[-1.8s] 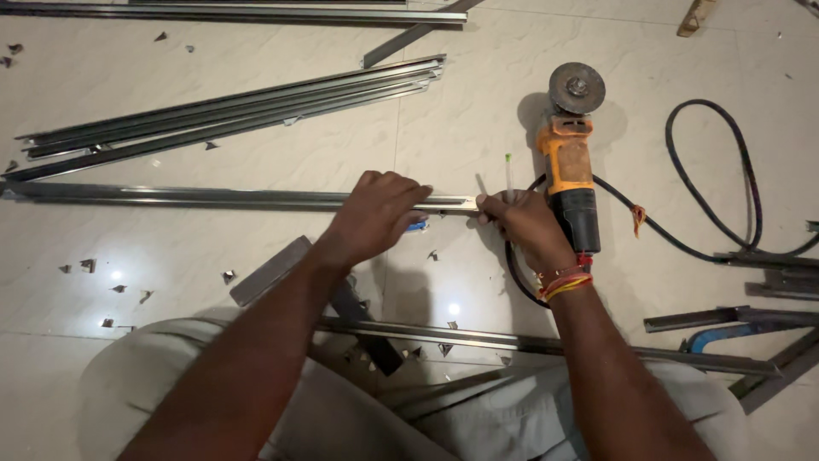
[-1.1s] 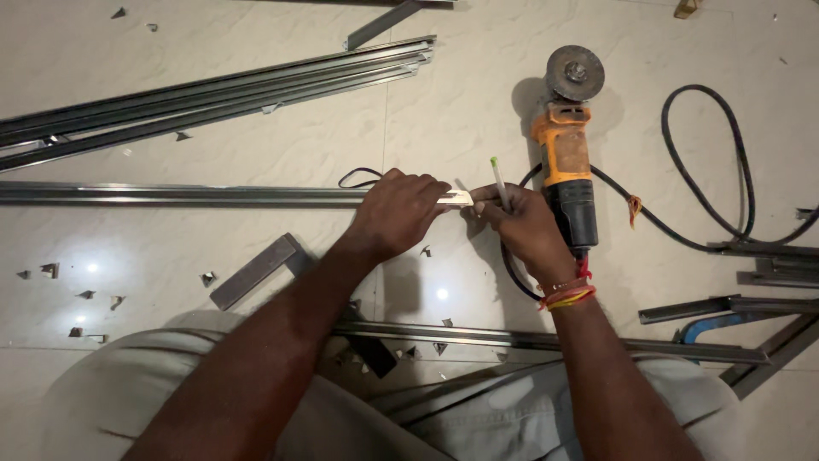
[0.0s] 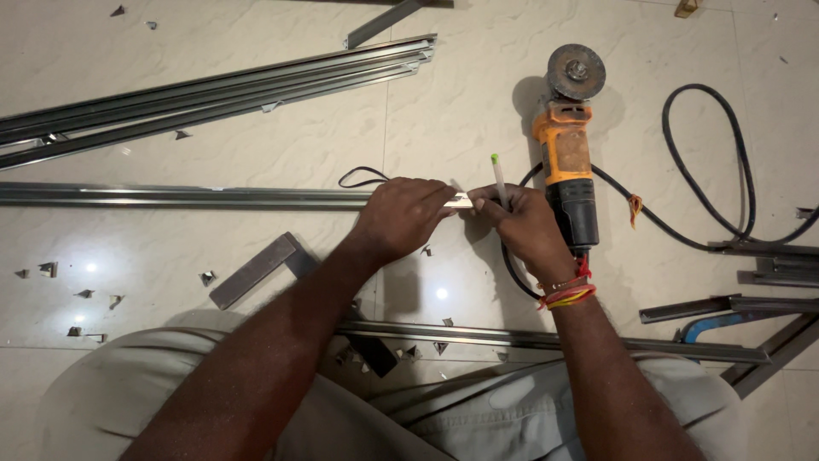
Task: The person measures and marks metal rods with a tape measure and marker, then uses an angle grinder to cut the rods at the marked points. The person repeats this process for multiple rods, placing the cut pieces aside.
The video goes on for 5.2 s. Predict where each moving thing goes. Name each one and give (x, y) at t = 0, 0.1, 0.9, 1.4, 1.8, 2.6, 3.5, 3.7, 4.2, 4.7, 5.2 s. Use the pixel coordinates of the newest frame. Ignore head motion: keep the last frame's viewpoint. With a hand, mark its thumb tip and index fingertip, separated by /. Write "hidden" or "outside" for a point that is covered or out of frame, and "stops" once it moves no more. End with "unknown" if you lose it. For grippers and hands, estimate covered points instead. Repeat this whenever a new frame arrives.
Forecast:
white pen with green cap: (500, 181) (500, 180) (494, 176) (493, 175) (541, 156) (752, 181) (752, 183) (752, 180) (679, 165) (586, 146) (464, 121)
short shiny metal channel: (218, 196) (217, 196) (213, 195) (213, 194) (239, 183) (462, 182) (463, 182) (462, 182) (472, 184) (563, 202) (629, 207)
long paint-spotted metal rod: (173, 201) (173, 201) (165, 198) (159, 198) (151, 186) (137, 172) (139, 172) (136, 172) (155, 172) (269, 188) (303, 192)
left hand: (452, 213)/(454, 196) (450, 213)/(454, 194) (446, 209)/(451, 194) (449, 210)/(450, 196) (445, 200)/(453, 172) (377, 194)/(359, 179) (348, 194)/(326, 182) (355, 198)/(326, 184) (373, 196)/(343, 184) (487, 210)/(456, 203) (516, 209)/(512, 200)
right hand: (476, 201)/(469, 199) (477, 201)/(470, 199) (472, 202)/(470, 193) (463, 202)/(455, 195) (505, 187)/(501, 183) (686, 189)/(684, 200) (693, 184)/(691, 204) (691, 185)/(690, 202) (701, 190)/(697, 209) unknown

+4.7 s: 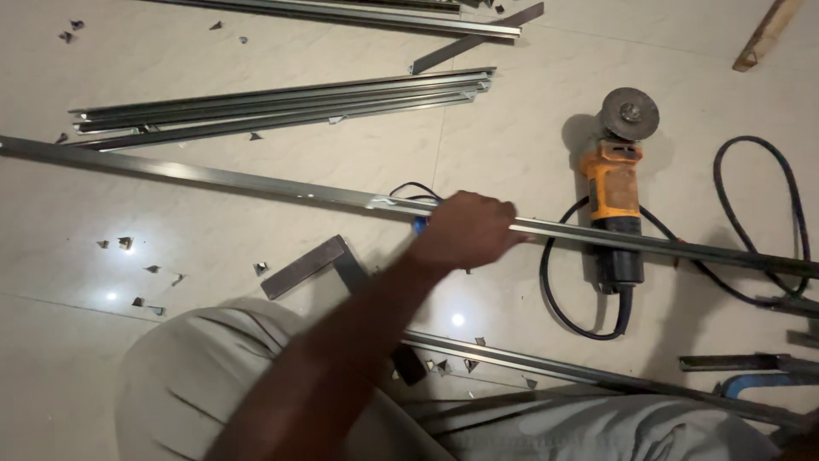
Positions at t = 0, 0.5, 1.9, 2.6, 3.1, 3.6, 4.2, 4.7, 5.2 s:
white pen with green cap: (637, 186) (521, 151) (427, 172) (427, 169) (439, 159) (427, 168) (434, 159) (425, 167) (429, 164)
short shiny metal channel: (608, 238) (676, 250) (654, 247) stops
long paint-spotted metal rod: (326, 195) (350, 201) stops
left hand: (531, 238)/(499, 227) (558, 240)/(554, 231) (563, 233)/(557, 222) (563, 234)/(555, 225) (561, 236)/(553, 226) (566, 241)/(557, 230) stops

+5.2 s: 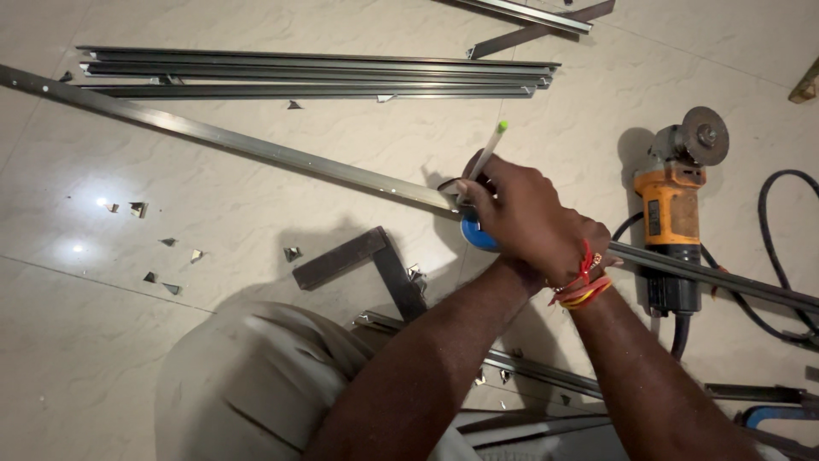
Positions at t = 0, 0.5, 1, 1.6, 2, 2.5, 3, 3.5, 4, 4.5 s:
white pen with green cap: (482, 159) (488, 155) (480, 160) (480, 160) (478, 163) (526, 147) outside (666, 304) (603, 319) (536, 329)
short shiny metal channel: (690, 270) (688, 270) (691, 270) (692, 270) (690, 271) (692, 272) (728, 293) (606, 344) (495, 261) (510, 324)
long paint-spotted metal rod: (384, 187) (383, 186) (384, 185) (385, 187) (383, 186) (387, 188) (419, 201) stops
left hand: (602, 257)/(589, 247) (600, 256)/(585, 246) (601, 261)/(585, 251) (602, 263)/(584, 254) (601, 261)/(583, 252) (610, 247)/(603, 236) (647, 287)/(613, 267) (538, 328)/(507, 301) (426, 249)/(409, 225) (399, 198)/(365, 182)
right hand: (462, 185)/(469, 181) (469, 181)/(479, 174) (460, 189)/(466, 184) (460, 188)/(467, 185) (458, 192)/(464, 187) (498, 172)/(502, 168) outside/(814, 261) (641, 317)/(633, 302) (591, 335)/(597, 309) (541, 343)/(536, 318)

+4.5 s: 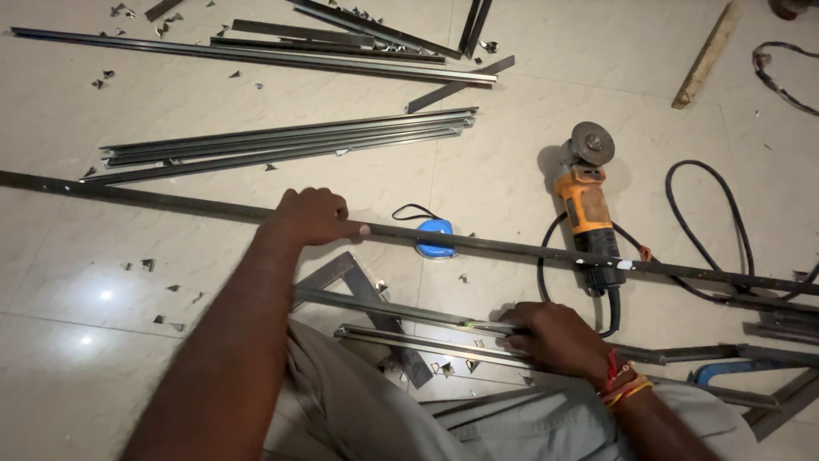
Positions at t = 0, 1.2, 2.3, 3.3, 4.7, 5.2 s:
orange and black angle grinder: (587, 206) (589, 219) (577, 228) (671, 280) (637, 257) (625, 276)
short shiny metal channel: (467, 324) (430, 321) stops
long paint-spotted metal rod: (384, 232) (391, 163) (400, 156) (401, 240) (411, 230) (411, 230)
left hand: (366, 235)/(338, 227) (456, 181)/(429, 176) (468, 165)/(440, 164) (439, 265)/(434, 217) (563, 374)/(616, 299) (526, 331)/(544, 260)
right hand: (508, 343)/(502, 322) (574, 244)/(598, 233) (589, 224)/(564, 235) (645, 299)/(613, 293) (635, 261)/(594, 265) (614, 278)/(589, 284)

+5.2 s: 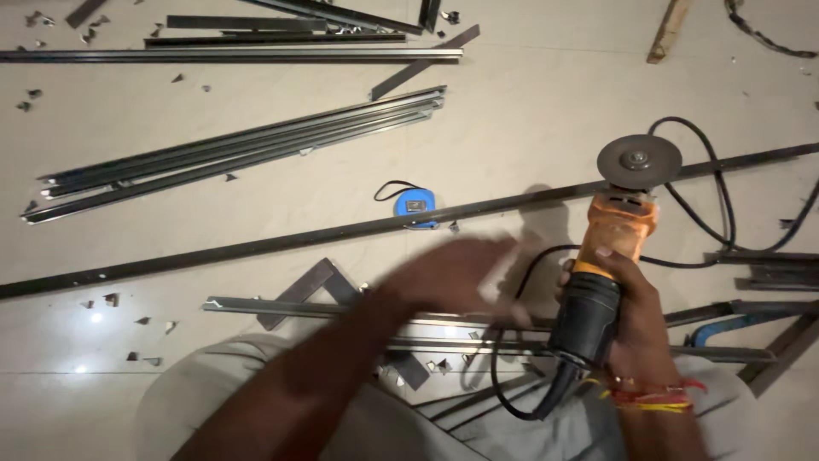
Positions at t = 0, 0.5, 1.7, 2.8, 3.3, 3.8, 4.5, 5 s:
orange and black angle grinder: (612, 250) (545, 268) (518, 268) stops
left hand: (516, 316)/(528, 239) (422, 222)/(395, 210) (430, 221)/(403, 231) stops
right hand: (602, 251)/(576, 258) (523, 282)/(537, 270) (493, 280)/(517, 270) stops

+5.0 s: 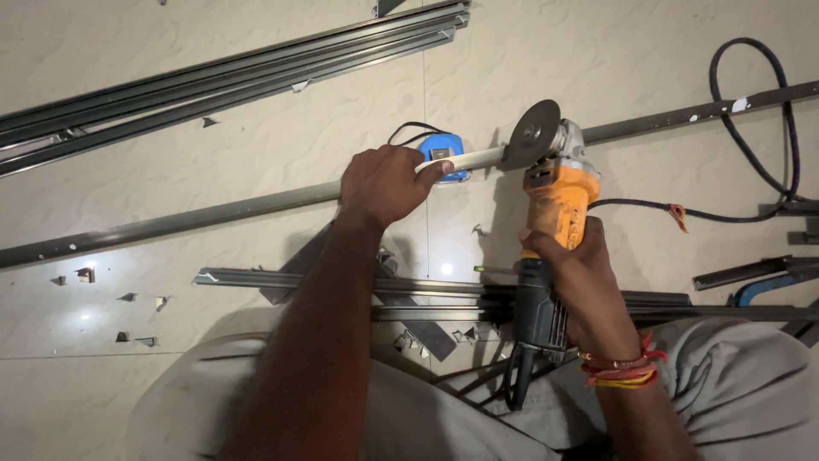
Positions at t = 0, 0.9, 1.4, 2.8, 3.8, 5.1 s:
orange and black angle grinder: (555, 220) (551, 221) (549, 223) (542, 224) (539, 223) (594, 257)
long paint-spotted metal rod: (394, 178) (396, 179) (396, 178) (395, 176) (394, 171) (291, 107)
left hand: (452, 165)/(418, 182) (451, 163)/(417, 181) (452, 162)/(420, 178) (453, 157)/(421, 180) (457, 169)/(411, 179) (544, 27)/outside
right hand: (527, 237)/(552, 223) (520, 235)/(546, 223) (519, 235)/(546, 222) (512, 239)/(541, 222) (510, 242)/(538, 228) (566, 288)/(568, 269)

